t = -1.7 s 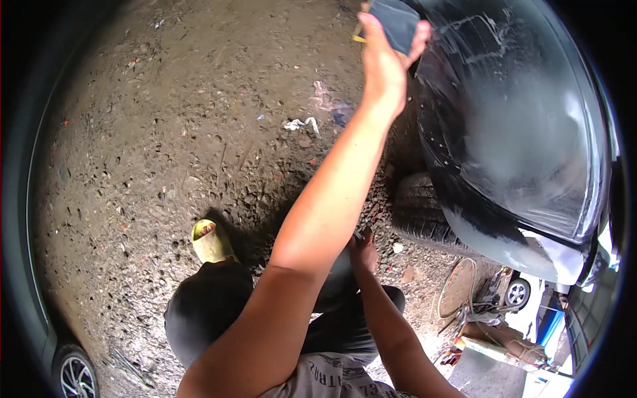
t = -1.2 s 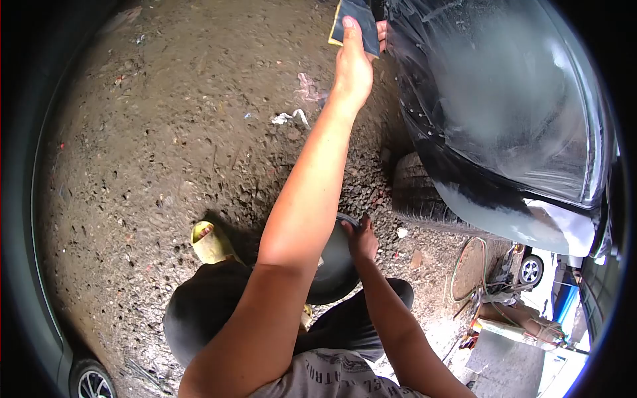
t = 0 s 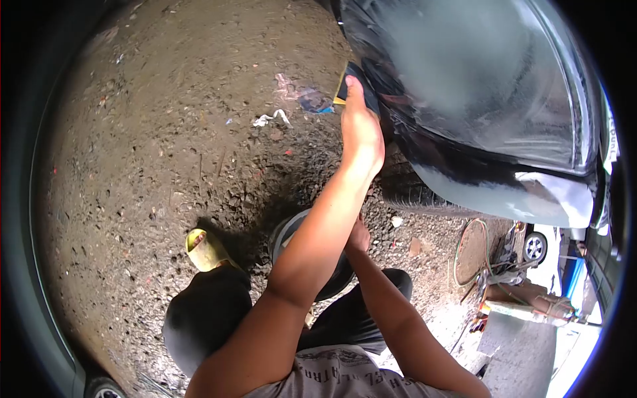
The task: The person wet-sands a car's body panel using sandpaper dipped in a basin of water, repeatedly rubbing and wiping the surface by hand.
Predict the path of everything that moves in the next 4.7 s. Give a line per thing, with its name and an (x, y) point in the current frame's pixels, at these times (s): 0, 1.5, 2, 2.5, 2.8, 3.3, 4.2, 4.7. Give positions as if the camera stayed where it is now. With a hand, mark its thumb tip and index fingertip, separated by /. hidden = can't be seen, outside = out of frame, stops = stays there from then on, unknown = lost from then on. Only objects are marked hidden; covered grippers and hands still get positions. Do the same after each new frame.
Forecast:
dark sandpaper with yellow backing: (356, 88) (436, 130) (385, 76) (373, 27) (420, 106) (370, 36) (413, 78) (427, 64)
left hand: (336, 76)/(361, 72) (471, 167)/(426, 105) (417, 69)/(382, 44) (405, 40)/(371, 42) (450, 113)/(402, 56) (395, 40)/(389, 43) (444, 107)/(397, 37) (456, 111)/(410, 33)

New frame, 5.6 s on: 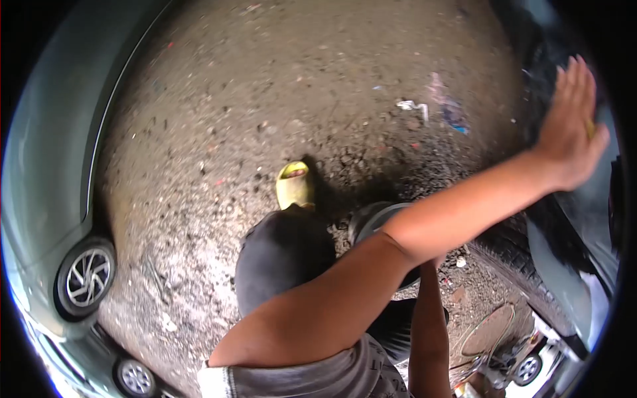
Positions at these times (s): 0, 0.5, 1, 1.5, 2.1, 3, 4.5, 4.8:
dark sandpaper with yellow backing: (584, 107) (596, 169) (596, 169) (607, 178) hidden (577, 174) (410, 246) (413, 237)

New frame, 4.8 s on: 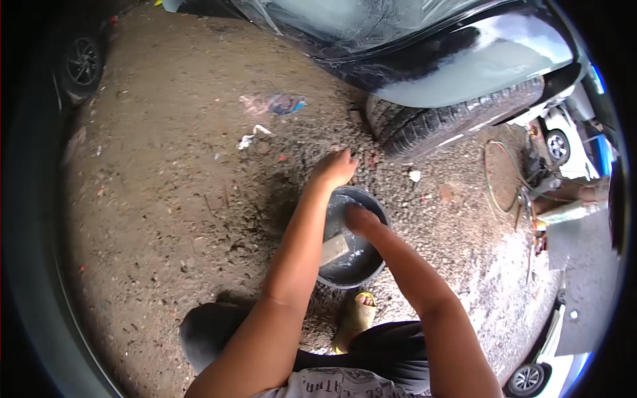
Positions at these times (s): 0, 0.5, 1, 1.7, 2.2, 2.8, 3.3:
dark sandpaper with yellow backing: (350, 213) outside outside (363, 13) (381, 2) (349, 19) (333, 27)
left hand: (359, 161)/(347, 158) (356, 182)/(350, 182) (351, 178)/(345, 182) (351, 179)/(345, 182) (347, 181)/(345, 182) stops
right hand: (351, 219)/(349, 214) (452, 10)/outside (436, 1)/outside (378, 42)/outside (388, 42)/outside (356, 44)/outside (343, 48)/(292, 10)

